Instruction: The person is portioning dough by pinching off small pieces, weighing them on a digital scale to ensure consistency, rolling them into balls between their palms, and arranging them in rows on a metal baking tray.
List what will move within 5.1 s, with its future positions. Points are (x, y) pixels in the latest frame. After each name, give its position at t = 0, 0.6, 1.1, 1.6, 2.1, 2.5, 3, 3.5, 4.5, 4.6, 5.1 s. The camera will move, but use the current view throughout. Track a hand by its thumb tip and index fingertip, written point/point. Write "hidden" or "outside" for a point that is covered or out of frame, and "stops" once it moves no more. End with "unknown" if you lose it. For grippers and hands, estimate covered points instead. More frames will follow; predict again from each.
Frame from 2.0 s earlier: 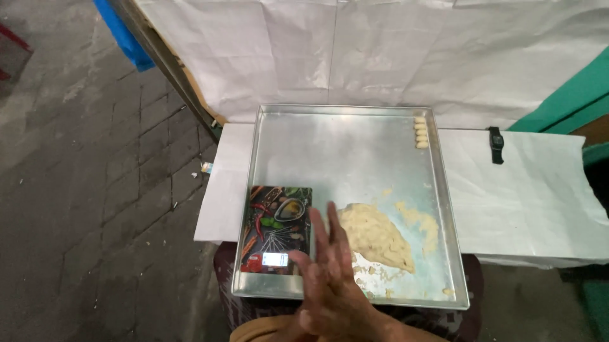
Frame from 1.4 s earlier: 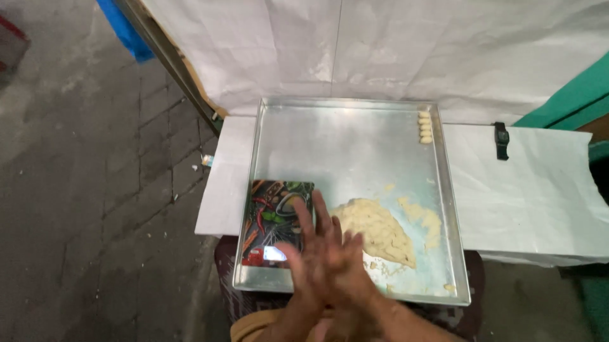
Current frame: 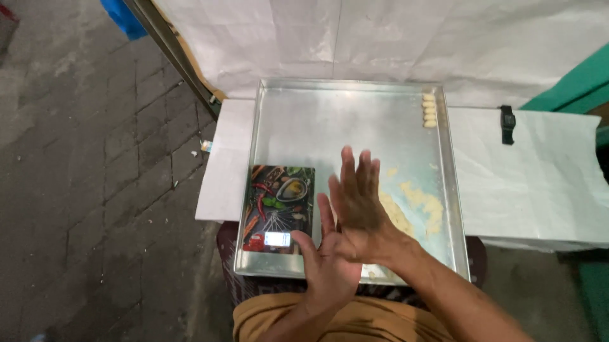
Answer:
small pale dough piece: hidden (332, 242) (343, 237) (435, 141) (429, 135) stops
small pale dough piece: hidden hidden hidden hidden hidden hidden hidden (416, 251) (373, 257) (355, 246) (277, 198)
left hand: (295, 236)/(322, 192) (290, 212)/(324, 188) (290, 215)/(320, 192) (243, 243)/(269, 205) (242, 251)/(264, 213) (246, 246)/(269, 211) (361, 258)/(369, 248) (393, 257)/(414, 243) (373, 262)/(377, 257) (350, 250)/(356, 251) (278, 203)/(277, 201)
right hand: (303, 240)/(327, 175) (370, 203)/(354, 156) (345, 247)/(339, 236) (436, 148)/(436, 141) (433, 140)/(430, 134) (435, 152)/(434, 141) (404, 250)/(414, 236) (417, 258)/(418, 251) (379, 255)/(385, 259) (376, 252)/(374, 260) (394, 255)/(388, 253)

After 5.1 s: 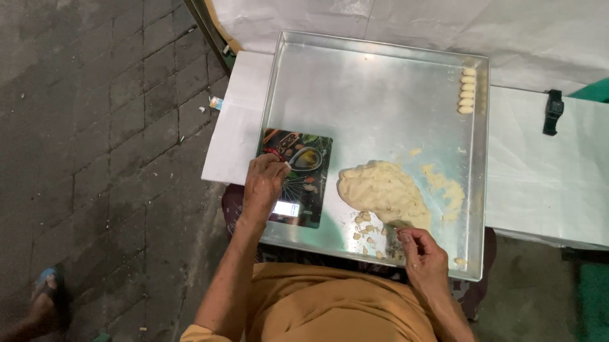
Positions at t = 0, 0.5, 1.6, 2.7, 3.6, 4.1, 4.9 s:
small pale dough piece: (287, 165) (286, 169) (286, 169) (286, 170) (365, 231) (369, 241) (377, 265)
left hand: (288, 171)/(287, 168) (250, 169)/(252, 165) (251, 178)/(254, 172) (288, 177)/(292, 170) (369, 236)/(357, 229) (325, 204)/(336, 169) (317, 277)/(361, 211)
right hand: (406, 237)/(399, 234) (429, 229)/(429, 222) (432, 235)/(432, 232) (371, 226)/(369, 223) (370, 223)/(354, 226) (347, 252)/(353, 212) (407, 211)/(370, 203)

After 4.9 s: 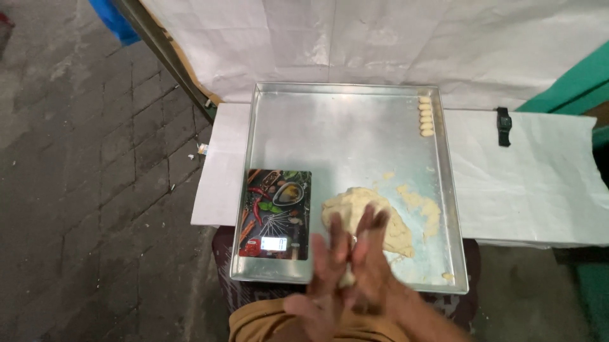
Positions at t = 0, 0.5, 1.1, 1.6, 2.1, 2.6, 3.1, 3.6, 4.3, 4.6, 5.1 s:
left hand: (290, 295)/(321, 228) (289, 277)/(316, 217) (300, 256)/(325, 200) (315, 242)/(341, 204) (296, 248)/(320, 194) (293, 248)/(318, 196) (331, 234)/(346, 197) (307, 259)/(342, 219) (313, 241)/(337, 193) (298, 237)/(321, 188) (298, 245)/(324, 199)
right hand: (371, 225)/(343, 223) (369, 258)/(368, 206) (363, 270)/(374, 235) (341, 269)/(354, 237) (356, 298)/(375, 218) (356, 282)/(381, 208) (333, 227)/(347, 216) (338, 206)/(356, 190) (292, 258)/(327, 221) (290, 290)/(326, 229) (331, 307)/(333, 223)

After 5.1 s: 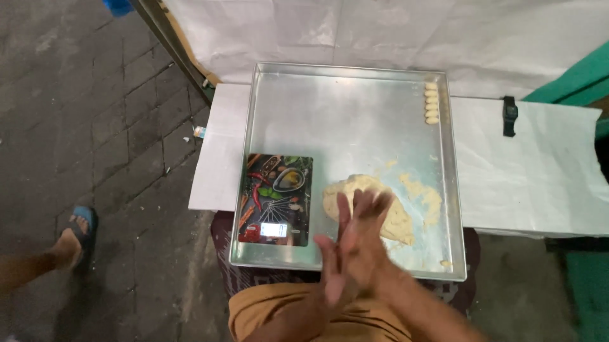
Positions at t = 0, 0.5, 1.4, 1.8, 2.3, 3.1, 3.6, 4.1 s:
left hand: (301, 240)/(328, 194) (296, 243)/(324, 195) (293, 237)/(317, 185) (296, 233)/(320, 187) (297, 235)/(318, 194) (305, 244)/(326, 206) (277, 242)/(302, 190) (299, 227)/(324, 186)
right hand: (336, 305)/(339, 219) (338, 294)/(360, 208) (373, 224)/(340, 214) (361, 235)/(344, 174) (304, 255)/(301, 205) (339, 279)/(359, 201) (374, 221)/(344, 196) (348, 221)/(328, 182)

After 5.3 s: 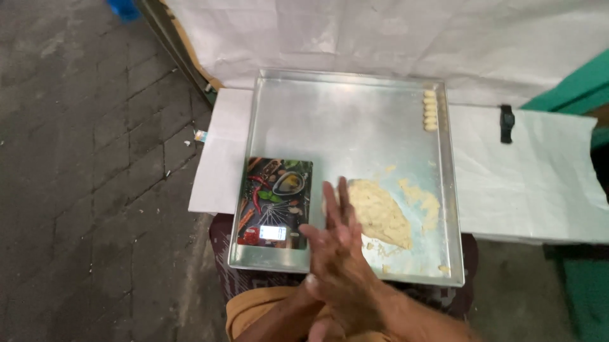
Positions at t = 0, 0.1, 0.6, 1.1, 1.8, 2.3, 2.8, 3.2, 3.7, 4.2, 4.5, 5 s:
small pale dough piece: hidden hidden hidden (334, 242) (363, 207) (430, 132) stops
small pale dough piece: hidden hidden hidden hidden hidden hidden hidden hidden hidden hidden (419, 264) (404, 252)
left hand: (298, 227)/(326, 190) (303, 231)/(329, 194) (293, 215)/(329, 176) (290, 208)/(329, 174) (275, 210)/(302, 182) (245, 233)/(266, 198) (247, 232)/(268, 199) (253, 229)/(268, 203) (303, 226)/(308, 217) (376, 242)/(398, 228) (364, 236)/(392, 225) (392, 268)/(400, 238)
right hand: (330, 273)/(345, 195) (330, 258)/(348, 179) (318, 237)/(348, 172) (352, 202)/(356, 145) (365, 216)/(363, 206) (436, 136)/(435, 130) (432, 138)/(434, 130) (434, 156)/(432, 145) (395, 254)/(412, 234) (406, 251)/(408, 239) (414, 266)/(416, 261) (403, 258)/(405, 247)

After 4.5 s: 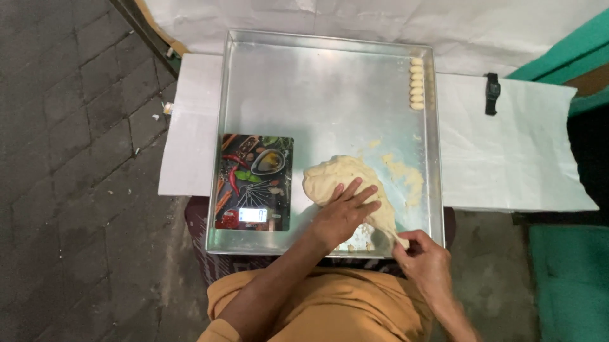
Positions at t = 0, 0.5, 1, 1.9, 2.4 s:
small pale dough piece: (403, 243) (391, 234) (257, 185) (249, 179) (249, 179)
left hand: (349, 215)/(377, 204) (378, 250)/(386, 220) (256, 190)/(258, 181) (208, 193)/(211, 184) (211, 194)/(215, 183)
right hand: (398, 245)/(400, 240) (389, 238)/(390, 226) (347, 230)/(341, 227) (395, 219)/(395, 212) (394, 219)/(393, 213)

